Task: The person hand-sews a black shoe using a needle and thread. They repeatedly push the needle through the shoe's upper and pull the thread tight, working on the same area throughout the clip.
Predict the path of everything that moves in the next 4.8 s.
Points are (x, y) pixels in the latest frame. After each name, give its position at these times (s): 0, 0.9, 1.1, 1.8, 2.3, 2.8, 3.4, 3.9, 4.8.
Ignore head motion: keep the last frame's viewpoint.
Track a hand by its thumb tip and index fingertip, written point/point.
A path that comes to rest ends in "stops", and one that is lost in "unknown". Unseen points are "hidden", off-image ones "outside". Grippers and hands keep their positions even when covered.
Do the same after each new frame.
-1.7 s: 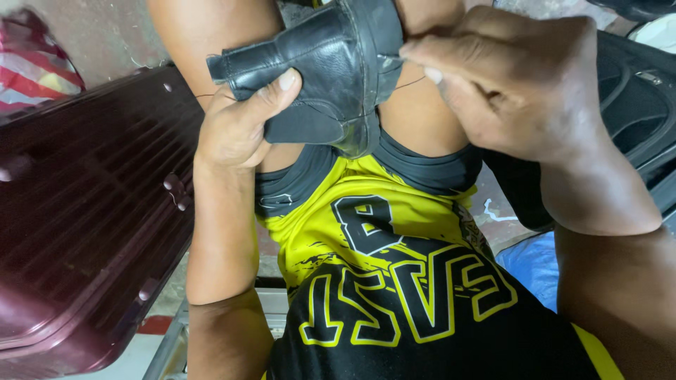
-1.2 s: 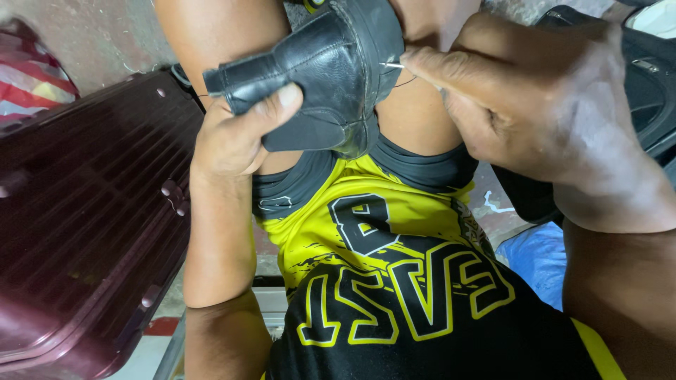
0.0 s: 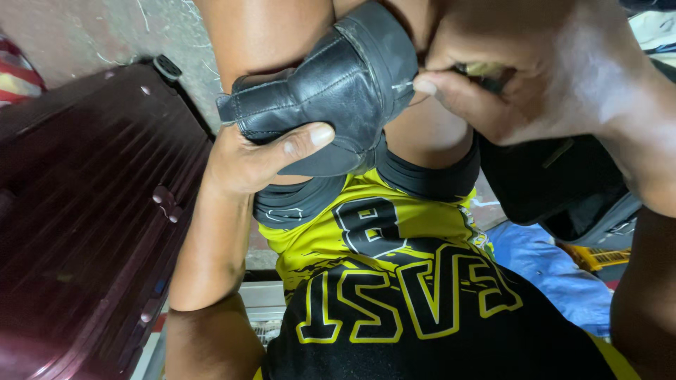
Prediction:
black leather ankle boot: (330, 97) (312, 94) (318, 104) (338, 118) (360, 107) (342, 126) (324, 111) (319, 109) (327, 124)
sewing awl with yellowish handle: (470, 70) (419, 91) (425, 94) (459, 94) (478, 86) (463, 93) hidden hidden (402, 84)
black thread: (418, 101) (418, 101) (418, 101) (418, 101) (280, 140) (405, 103) (401, 104) (395, 111) (404, 107)
left hand: (324, 137)/(329, 109) (315, 134)/(320, 109) (318, 139)/(321, 112) (138, 160)/(131, 156) (269, 169)/(252, 169) (293, 149)/(308, 151) (310, 134)/(297, 104) (303, 121)/(292, 92) (317, 133)/(301, 98)
right hand: (426, 85)/(448, 79) (406, 98)/(443, 88) (412, 100)/(443, 92) (441, 96)/(449, 93) (448, 81)/(453, 83) (429, 99)/(442, 91) (432, 99)/(446, 91) (512, 134)/(507, 132) (465, 114)/(476, 106)

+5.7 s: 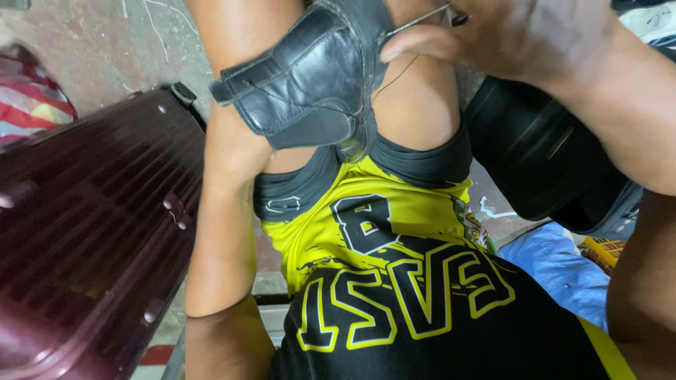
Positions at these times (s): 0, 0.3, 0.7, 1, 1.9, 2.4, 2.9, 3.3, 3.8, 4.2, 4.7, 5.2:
black leather ankle boot: (312, 79) (313, 83) (340, 45) (267, 89) (250, 92) (246, 93) (243, 98) (301, 87) (305, 88) (300, 82) (302, 77) (301, 85)
sewing awl with yellowish handle: hidden hidden (481, 18) (486, 26) (503, 60) (461, 66) (432, 70) (453, 45) (409, 37) (415, 31) (413, 22) (402, 32)
black thread: (397, 76) (400, 64) (404, 51) (409, 74) (411, 77) (383, 40) (393, 55) (403, 51) (252, 142) (246, 116) (259, 105) (298, 85)
left hand: (286, 91)/(288, 83) (240, 100)/(244, 101) (371, 117)/(357, 89) (397, 54)/(388, 50) (377, 109)/(345, 9) (372, 127)/(324, 32) (374, 113)/(318, 6) (214, 113)/(170, 47) (232, 129)/(222, 124) (250, 125)/(230, 132) (159, 152)/(154, 171) (274, 117)/(273, 104)

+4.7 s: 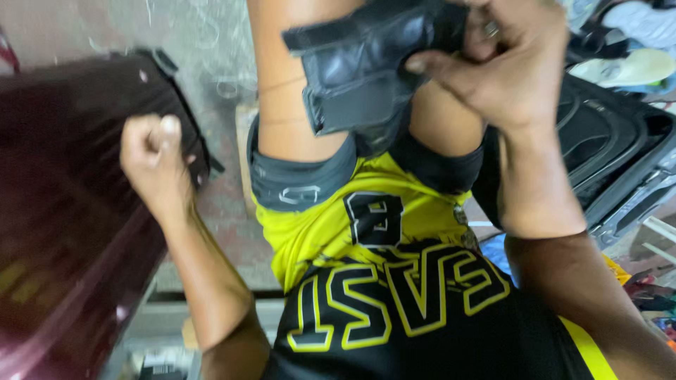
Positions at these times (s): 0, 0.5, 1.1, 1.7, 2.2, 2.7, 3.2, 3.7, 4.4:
black leather ankle boot: (372, 63) (370, 71) (345, 72) (378, 62) (352, 64) (372, 52) (360, 67) (409, 70) (378, 70)
sewing awl with yellowish handle: (491, 30) (483, 37) (488, 63) (538, 37) (421, 24) (503, 28) (505, 55) (506, 77) (526, 102)
black thread: (277, 87) (324, 74) (401, 54) (431, 56) outside (260, 48) (451, 32) (251, 57) (251, 57)
left hand: (163, 120)/(154, 142) (327, 100)/(327, 86) (307, 85)/(304, 100) (340, 92)/(336, 90) (330, 85)/(333, 74) (323, 95)/(343, 67) (321, 82)/(325, 49) (371, 116)/(389, 68) (340, 96)/(356, 49)
right hand: (421, 62)/(453, 20) (417, 68)/(444, 14) (435, 97)/(468, 6) (504, 32)/(497, 55) (384, 14)/(418, 32) outside/(493, 18) (565, 25)/(534, 22) (464, 98)/(503, 33) (501, 78)/(496, 65)

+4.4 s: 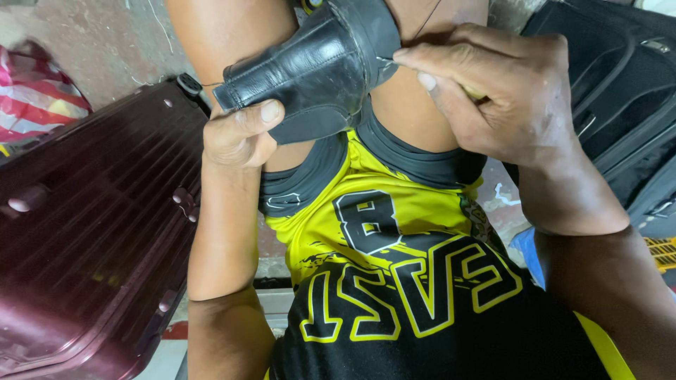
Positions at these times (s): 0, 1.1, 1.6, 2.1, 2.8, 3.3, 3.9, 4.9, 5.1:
black leather ankle boot: (315, 76) (305, 64) (296, 63) (285, 63) (280, 69) (276, 65) (305, 81) (323, 85) (336, 73)
sewing awl with yellowish handle: (465, 89) (384, 50) (371, 59) (364, 63) (382, 59) (382, 61) (423, 46) (440, 44) (457, 37)
black thread: (428, 19) (428, 19) (428, 19) (428, 19) (428, 19) (428, 19) (221, 133) (230, 146) (249, 146)
left hand: (273, 113)/(285, 61) (296, 116)/(299, 68) (292, 120)/(294, 77) (282, 114)/(286, 71) (281, 111)/(285, 81) (280, 104)/(286, 75) (163, 132)/(183, 147) (210, 156)/(197, 145) (266, 166)/(227, 130)
right hand: (434, 65)/(415, 55) (412, 52)/(415, 50) (390, 60)/(403, 58) (392, 69)/(403, 56) (366, 71)/(361, 40) (366, 64)/(364, 38) (396, 55)/(401, 41) (410, 52)/(423, 39) (418, 51)/(431, 44)

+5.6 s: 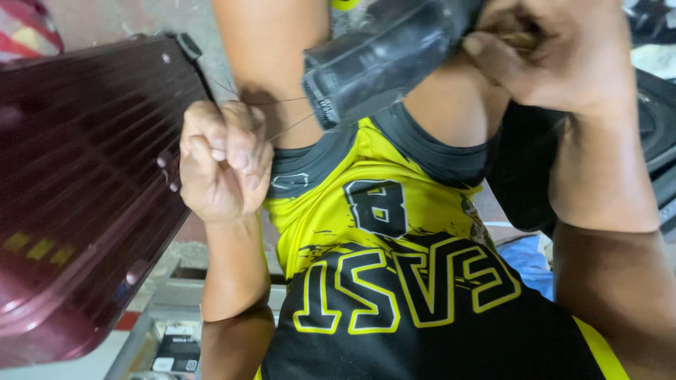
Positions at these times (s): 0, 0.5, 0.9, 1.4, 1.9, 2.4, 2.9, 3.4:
black leather ankle boot: (389, 55) (366, 61) (365, 61) (372, 63) (369, 66) (379, 48) stops
sewing awl with yellowish handle: (514, 40) (489, 57) (456, 50) (462, 52) (452, 56) (457, 36) (490, 25) hidden
left hand: (223, 139)/(239, 147) (349, 79)/(346, 69) (353, 69)/(347, 47) (361, 74)/(355, 38) (360, 76)/(353, 47) (362, 50)/(359, 32) (360, 44)/(359, 27) (326, 61)/(336, 53)
right hand: (480, 42)/(496, 39) (454, 74)/(477, 59) (457, 77)/(487, 48) (473, 68)/(497, 43) (476, 57)/(493, 38) (482, 68)/(522, 33) (478, 50)/(523, 5) unknown

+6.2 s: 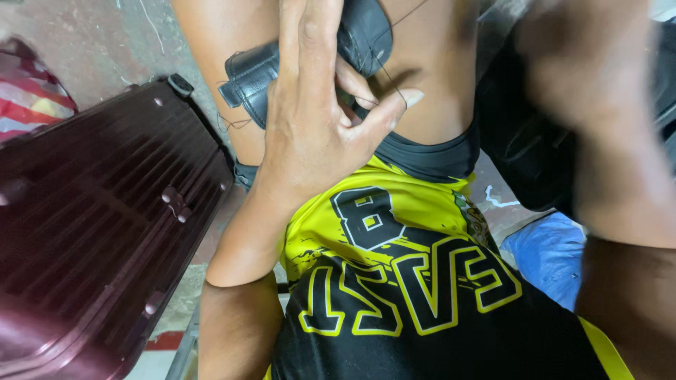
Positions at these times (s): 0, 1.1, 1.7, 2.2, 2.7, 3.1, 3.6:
black leather ankle boot: (262, 76) (336, 65) (332, 55) (307, 63) (310, 67) (308, 68) (304, 67)
sewing awl with yellowish handle: hidden (441, 28) (434, 18) (408, 23) (408, 24) (418, 31) (410, 25)
black thread: (389, 74) (259, 137) (237, 129) (243, 98) (250, 98) (289, 77) (374, 32)
left hand: (398, 96)/outside (259, 145)/(239, 131) (205, 126)/(210, 119) (212, 125)/(191, 162) (170, 134)/(151, 133) (280, 115)/(275, 89) (284, 87)/(279, 67)
right hand: (509, 34)/(513, 14) (386, 53)/outside (377, 46)/outside (348, 49)/outside (356, 53)/(399, 49) (383, 77)/(423, 12) (381, 81)/outside

